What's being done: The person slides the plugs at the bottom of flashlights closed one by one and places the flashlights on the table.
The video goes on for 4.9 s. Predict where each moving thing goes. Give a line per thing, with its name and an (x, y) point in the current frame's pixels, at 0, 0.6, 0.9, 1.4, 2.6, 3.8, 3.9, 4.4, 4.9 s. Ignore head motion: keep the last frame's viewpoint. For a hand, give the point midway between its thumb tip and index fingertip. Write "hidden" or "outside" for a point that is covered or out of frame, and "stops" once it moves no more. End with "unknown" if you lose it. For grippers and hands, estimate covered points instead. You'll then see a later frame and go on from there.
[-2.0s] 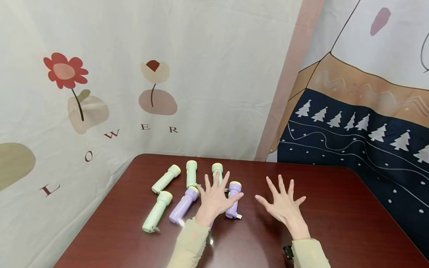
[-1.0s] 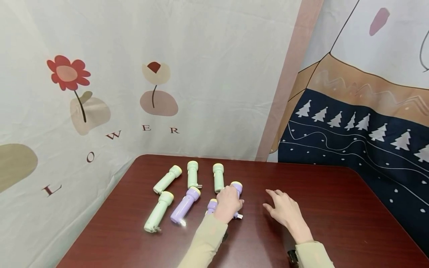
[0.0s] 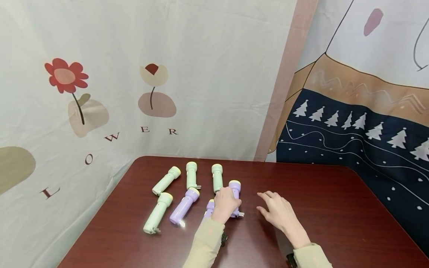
purple flashlight: (235, 199) (238, 195) (241, 193) (242, 191) stops
left hand: (230, 202) (234, 197) (236, 195) stops
right hand: (252, 202) (246, 206) stops

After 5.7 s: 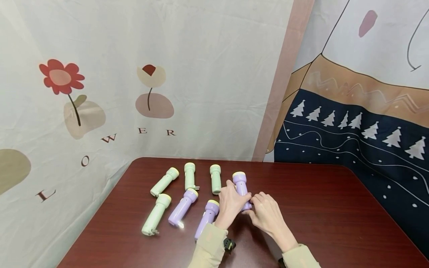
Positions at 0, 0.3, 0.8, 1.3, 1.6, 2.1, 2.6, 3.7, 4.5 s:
purple flashlight: (243, 191) (243, 191) (244, 192) (252, 194) (270, 198) (297, 202) stops
left hand: (237, 193) (237, 193) (238, 193) (248, 194) (262, 194) (290, 197) (292, 201) (280, 197) (222, 199)
right hand: (243, 210) (244, 210) (243, 211) (258, 209) (290, 203) (314, 204) (313, 205) (303, 202) (295, 203)

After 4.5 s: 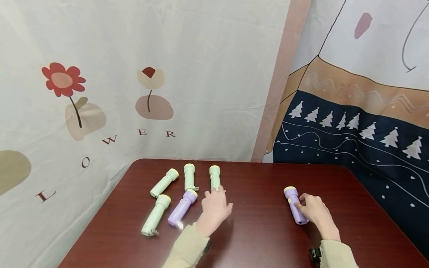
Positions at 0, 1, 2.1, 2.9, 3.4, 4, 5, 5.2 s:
purple flashlight: hidden (207, 222) (213, 216) (230, 200) (237, 194) (240, 194) stops
left hand: (221, 199) (202, 224) (207, 218) (225, 202) (232, 193) (235, 194) stops
right hand: (293, 203) (288, 202) (287, 203) (287, 202) (281, 197) (261, 199) (246, 206) (245, 205)

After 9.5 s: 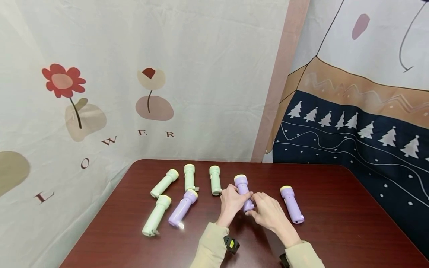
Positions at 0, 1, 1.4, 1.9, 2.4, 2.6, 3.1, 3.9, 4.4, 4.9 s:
purple flashlight: (244, 194) (253, 195) (265, 199) (278, 204) stops
left hand: (240, 194) (249, 195) (260, 198) (273, 202) (274, 200) (274, 200) (270, 200) (229, 194) (194, 194) (181, 206)
right hand: (245, 209) (285, 200) (286, 203) stops

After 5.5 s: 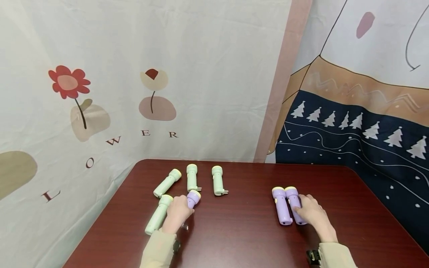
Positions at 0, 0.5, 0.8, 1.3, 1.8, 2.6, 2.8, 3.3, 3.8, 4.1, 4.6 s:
purple flashlight: (187, 208) (194, 207) (201, 205) (214, 200) (222, 198) (234, 195) (236, 194) (239, 194) stops
left hand: (183, 210) (190, 208) (196, 205) (210, 200) (219, 199) (230, 195) (232, 193) (234, 193) stops
right hand: (292, 203) (285, 199) (280, 197) (272, 197) (266, 198) (249, 203) (246, 204) (240, 207) (241, 208) stops

